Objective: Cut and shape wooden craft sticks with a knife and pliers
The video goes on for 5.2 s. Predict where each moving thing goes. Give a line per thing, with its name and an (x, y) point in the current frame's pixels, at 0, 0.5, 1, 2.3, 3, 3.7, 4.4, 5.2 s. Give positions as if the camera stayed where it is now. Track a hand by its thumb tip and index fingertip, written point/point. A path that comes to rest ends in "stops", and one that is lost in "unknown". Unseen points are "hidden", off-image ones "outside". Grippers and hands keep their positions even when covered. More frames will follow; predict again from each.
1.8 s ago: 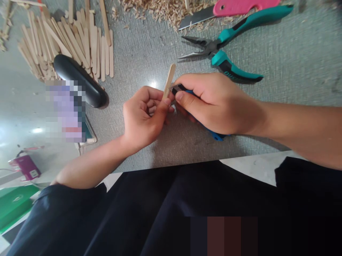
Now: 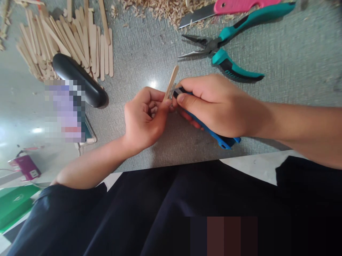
blue and black utility knife: (204, 118) (206, 124) (206, 118) (203, 118) (207, 113) (203, 112) (198, 112) (204, 113)
left hand: (178, 99)/(170, 106) (176, 101)/(169, 110) (178, 99)/(168, 108) (177, 97)/(169, 105) (183, 96)/(168, 105) (181, 94)/(167, 102) (180, 91)/(167, 99) (182, 99)/(166, 102)
right hand: (173, 98)/(193, 108) (174, 102)/(190, 115) (174, 100)/(189, 111) (175, 99)/(190, 109) (164, 102)/(179, 112) (167, 102)/(179, 112) (168, 98)/(181, 109) (165, 105)/(176, 114)

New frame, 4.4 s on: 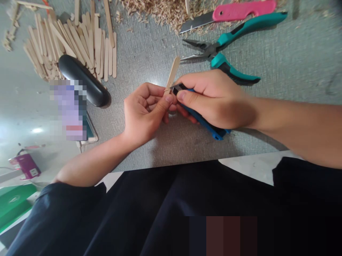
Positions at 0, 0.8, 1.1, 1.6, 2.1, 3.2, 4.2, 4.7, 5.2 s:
wooden craft stick: (168, 87) (170, 91) (167, 85) (164, 85) (166, 88) (168, 90) (169, 93) (171, 95) (170, 96)
blue and black utility knife: (198, 112) (204, 113) (201, 110) (197, 109) (197, 110) (197, 111) (202, 116) (204, 122) (204, 123)
left hand: (181, 91)/(168, 99) (183, 98)/(168, 102) (180, 92)/(167, 97) (181, 90)/(165, 96) (183, 93)/(167, 99) (178, 91)/(167, 101) (176, 95)/(168, 103) (176, 99)/(171, 108) (175, 98)/(171, 108)

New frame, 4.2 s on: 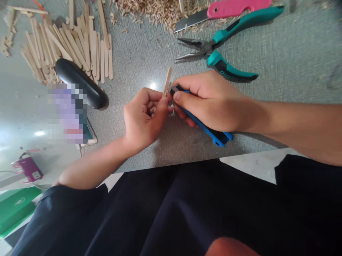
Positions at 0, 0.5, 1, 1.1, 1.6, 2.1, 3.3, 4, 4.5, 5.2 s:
right hand: (162, 97)/(178, 110) (169, 102)/(182, 111) (166, 103)/(181, 113) (166, 103)/(181, 113) (166, 99)/(175, 110) (162, 99)/(179, 109) (165, 101)/(179, 112) (165, 100)/(177, 108) (168, 99)/(179, 111) (165, 102)/(174, 112)

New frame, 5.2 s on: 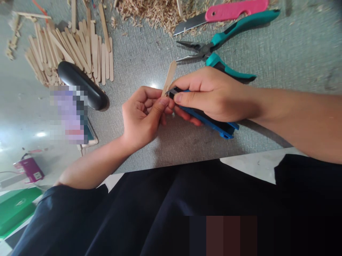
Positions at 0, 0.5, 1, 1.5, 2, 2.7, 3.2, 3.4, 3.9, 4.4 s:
blue and black utility knife: (202, 112) (197, 112) (195, 113) (195, 112) (193, 112) (195, 113) (196, 115) (197, 115) (197, 115) (203, 122)
left hand: (171, 94)/(166, 103) (172, 93)/(166, 100) (173, 93)/(163, 100) (171, 95)/(165, 96) (158, 92)/(165, 105) (169, 95)/(163, 102) (171, 95)/(164, 104) (169, 97)/(165, 103) (169, 95)/(165, 103) (171, 101)/(168, 107)
right hand: (165, 103)/(174, 113) (166, 98)/(178, 108) (165, 99)/(176, 108) (166, 99)/(176, 106) (167, 101)/(175, 110) (167, 100)/(175, 110) (168, 99)/(175, 111) (168, 99)/(174, 110) (168, 100)/(172, 111) (164, 105)/(187, 114)

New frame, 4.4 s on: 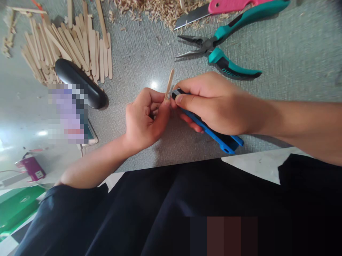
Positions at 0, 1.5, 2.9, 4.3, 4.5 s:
wooden craft stick: (167, 95) (166, 92) (167, 96) (157, 128) (159, 128)
blue and black utility knife: (205, 121) (205, 112) (224, 67) (196, 140) (196, 141)
left hand: (171, 99)/(168, 106) (173, 97)/(166, 106) (158, 94)/(163, 94) (163, 168)/(153, 134) (162, 165)/(156, 135)
right hand: (164, 103)/(188, 112) (167, 98)/(179, 111) (206, 17)/(205, 45) (165, 129)/(171, 135) (164, 128)/(170, 134)

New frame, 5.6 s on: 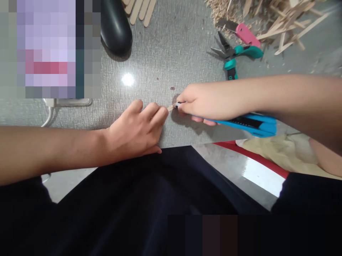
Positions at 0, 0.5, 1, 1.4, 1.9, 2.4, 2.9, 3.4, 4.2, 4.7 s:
wooden craft stick: (167, 110) (166, 111) (169, 115) (168, 116) (169, 118) stops
blue and black utility knife: (224, 118) (213, 108) (208, 133) (202, 130) (200, 125) (200, 123) (201, 123) (201, 127) (201, 135) (201, 136)
left hand: (158, 142)/(158, 123) (156, 145)/(160, 125) (155, 150)/(175, 128) (155, 150)/(180, 123) (154, 150)/(179, 126) (162, 154)/(178, 124) (165, 156)/(182, 122) (165, 154)/(175, 127) (154, 151)/(174, 129) (155, 149)/(172, 128)
right hand: (175, 113)/(189, 119) (180, 102)/(194, 109) (180, 118)/(189, 129) (177, 118)/(188, 124) (179, 119)/(182, 124) (180, 119)/(185, 118) (186, 118)/(185, 116) (196, 118)/(184, 123) (175, 120)/(184, 130) (174, 121)/(182, 132)

